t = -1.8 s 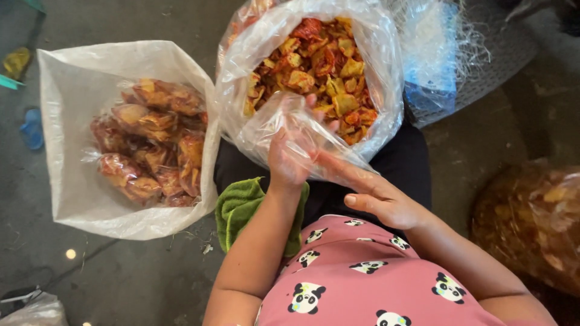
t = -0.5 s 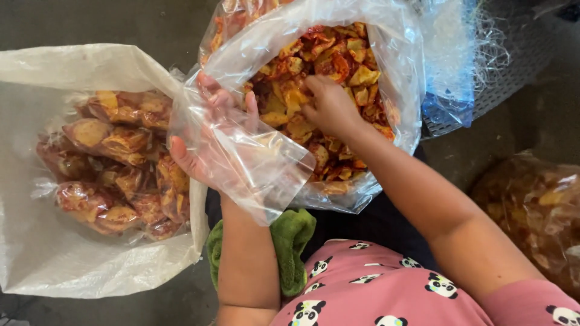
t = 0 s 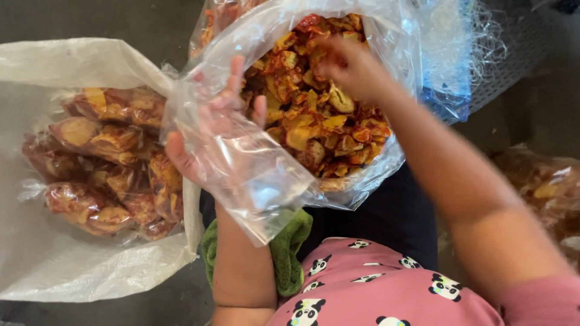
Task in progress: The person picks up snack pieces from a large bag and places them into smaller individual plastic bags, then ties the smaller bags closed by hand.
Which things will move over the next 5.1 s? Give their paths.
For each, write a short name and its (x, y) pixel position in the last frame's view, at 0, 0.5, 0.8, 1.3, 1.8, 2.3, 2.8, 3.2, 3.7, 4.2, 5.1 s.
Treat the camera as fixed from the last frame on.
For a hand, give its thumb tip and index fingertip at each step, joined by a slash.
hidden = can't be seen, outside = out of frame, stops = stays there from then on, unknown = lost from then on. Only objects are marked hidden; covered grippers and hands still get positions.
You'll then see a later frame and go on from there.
small clear plastic bag: (237, 163) (217, 129) (218, 127) (211, 130) (216, 130) (219, 133) (227, 131) (224, 129) (227, 129) (229, 129) (232, 134)
handful of red-orange snack chips: hidden hidden hidden hidden hidden hidden hidden hidden (349, 75) (336, 99) (331, 137)
left hand: (177, 137)/(214, 66) (175, 135)/(160, 71) (178, 133)/(166, 69) (167, 132)/(158, 71) (170, 136)/(162, 70) (177, 132)/(171, 70) (187, 130)/(184, 68) (180, 128)/(176, 66) (181, 127)/(178, 65) stops
right hand: (318, 67)/(313, 41) (302, 9)/outside (283, 12)/(292, 10) (326, 61)/(330, 69) (336, 60)/(338, 38) (349, 24)/(348, 28) (358, 39)/(355, 27) (344, 40)/(349, 21) (378, 65)/(374, 53) (341, 98)/(343, 77) (317, 148)/(335, 107)

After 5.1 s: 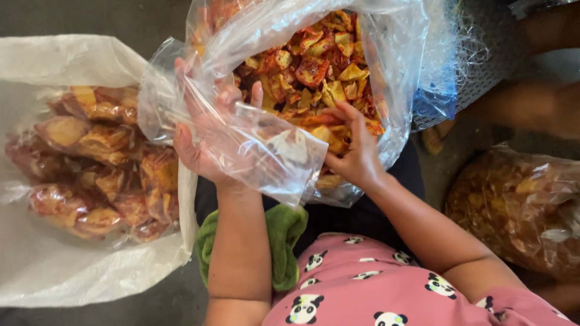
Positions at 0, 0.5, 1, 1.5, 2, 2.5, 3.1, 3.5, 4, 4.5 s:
small clear plastic bag: (231, 131) (263, 165) (267, 191) (295, 151) (333, 157) (323, 139) (338, 144) (336, 151) (327, 152) (330, 145)
handful of red-orange snack chips: (328, 134) (435, 213) (437, 265) (420, 226) (411, 227) (385, 182) (383, 169) (381, 169) (378, 189) (375, 190)
left hand: (183, 128)/(179, 65) (190, 153)/(205, 113) (202, 196)/(201, 138) (266, 193)/(267, 129) (365, 194)/(346, 138) (308, 155)/(345, 134) (368, 166)/(373, 150) (381, 176)/(382, 159) (354, 175)/(358, 152) (363, 180)/(353, 148)
right hand: (314, 146)/(332, 105) (423, 230)/(484, 201) (426, 273)/(479, 236) (398, 240)/(466, 206) (399, 247)/(444, 212) (398, 200)/(429, 174) (396, 182)/(431, 159) (389, 184)/(426, 164) (373, 202)/(409, 180) (389, 213)/(409, 196)

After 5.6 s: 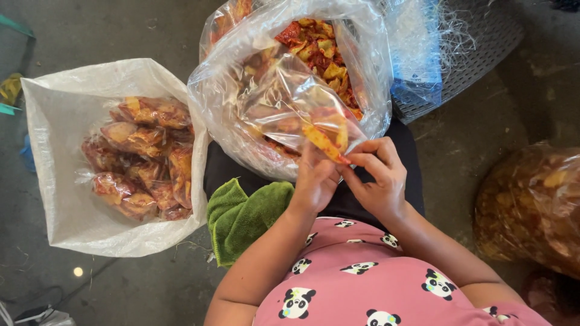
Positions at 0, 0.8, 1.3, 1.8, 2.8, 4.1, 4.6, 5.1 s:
small clear plastic bag: (304, 109) (294, 118) (292, 123) (293, 124) (301, 139) (313, 135) (325, 139) (335, 147)
handful of red-orange snack chips: (326, 136) (322, 149) (316, 154) (323, 159) (322, 150) (321, 142) (326, 136) (348, 150)
left hand: (329, 162)/(323, 133) (313, 150)/(312, 132) (319, 151)/(322, 137) (316, 148)/(331, 134) (364, 170)/(353, 146) (338, 133)/(319, 119) (364, 147)/(346, 135) (264, 142)/(255, 111)
right hand: (339, 161)/(346, 160) (334, 176)/(347, 136) (333, 182)/(337, 148) (341, 177)/(349, 154) (333, 170)/(341, 159) (332, 169)/(343, 139) (334, 160)/(346, 152) (355, 176)/(360, 151)

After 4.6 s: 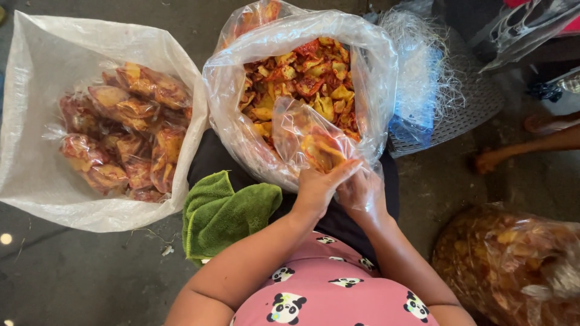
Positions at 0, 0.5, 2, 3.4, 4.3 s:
small clear plastic bag: (324, 152) (336, 161) (325, 163) (314, 171) (318, 168)
handful of red-orange snack chips: (326, 149) (348, 167) (327, 162) (309, 161) (305, 165)
left hand: (360, 168)/(344, 153) (272, 140)/(267, 108) (243, 191)/(287, 141) (328, 182)/(305, 146) (331, 181)/(312, 154)
right hand: (330, 174)/(343, 169) (349, 193)/(358, 171) (334, 184)/(346, 163) (311, 202)/(314, 195) (314, 197)/(326, 201)

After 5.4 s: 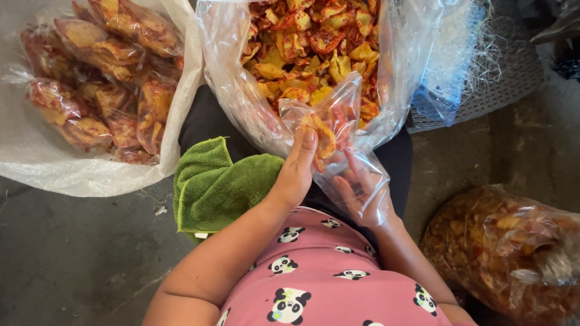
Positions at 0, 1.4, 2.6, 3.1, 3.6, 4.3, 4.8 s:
small clear plastic bag: (335, 147) (322, 145) (200, 128) (200, 132) (195, 113) (230, 88) (191, 99)
handful of red-orange snack chips: (322, 136) (303, 133) (185, 109) (182, 109) (178, 102) (201, 73) (160, 93)
long yellow-red snack chip: hidden hidden hidden hidden (312, 81) (341, 106) (351, 67)
left hand: (308, 138)/(303, 125) (325, 147)/(315, 126) (130, 102)/(182, 79) (128, 102)/(176, 95) (127, 100)/(155, 90) (152, 63)/(179, 63) (100, 91)/(137, 71)
right hand: (331, 179)/(341, 149) (328, 180)/(331, 145) (306, 107)/(298, 90) (332, 82)/(330, 82) (333, 92)/(342, 81) (385, 111)/(400, 91) (375, 76)/(374, 58)

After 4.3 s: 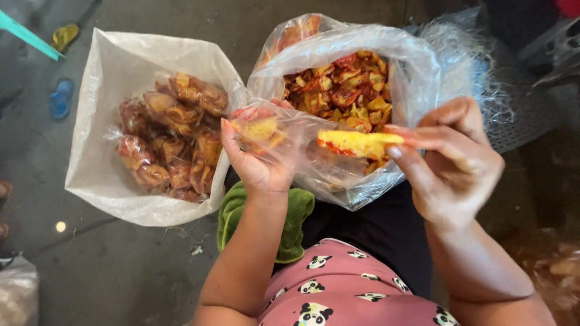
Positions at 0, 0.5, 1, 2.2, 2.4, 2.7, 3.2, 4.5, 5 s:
small clear plastic bag: (276, 136) (245, 146) (263, 148) (319, 138) (320, 140) (327, 141) (354, 156) (413, 187) (394, 184)
handful of red-orange snack chips: (256, 127) (225, 142) (238, 144) (284, 133) (285, 134) (290, 133) (306, 137) (375, 176) hidden
long yellow-red snack chip: (358, 144) (369, 117) (370, 100) hidden hidden hidden hidden hidden hidden
orange-red snack chip: hidden hidden hidden (340, 143) (347, 149) (345, 146) (361, 171) (417, 185) hidden
left hand: (226, 121)/(243, 121) (187, 142)/(212, 127) (203, 140)/(218, 136) (266, 137)/(276, 116) (269, 131)/(273, 109) (276, 129)/(287, 109) (297, 143)/(318, 111) (356, 183)/(371, 126) (437, 210)/(444, 202)
right hand: (390, 145)/(400, 131) (390, 123)/(388, 110) (335, 148)/(333, 146) (376, 156)/(373, 160) (387, 156)/(385, 158) (378, 153)/(371, 155) (386, 171)/(409, 171) (428, 211)/(436, 203) (422, 208)/(427, 205)

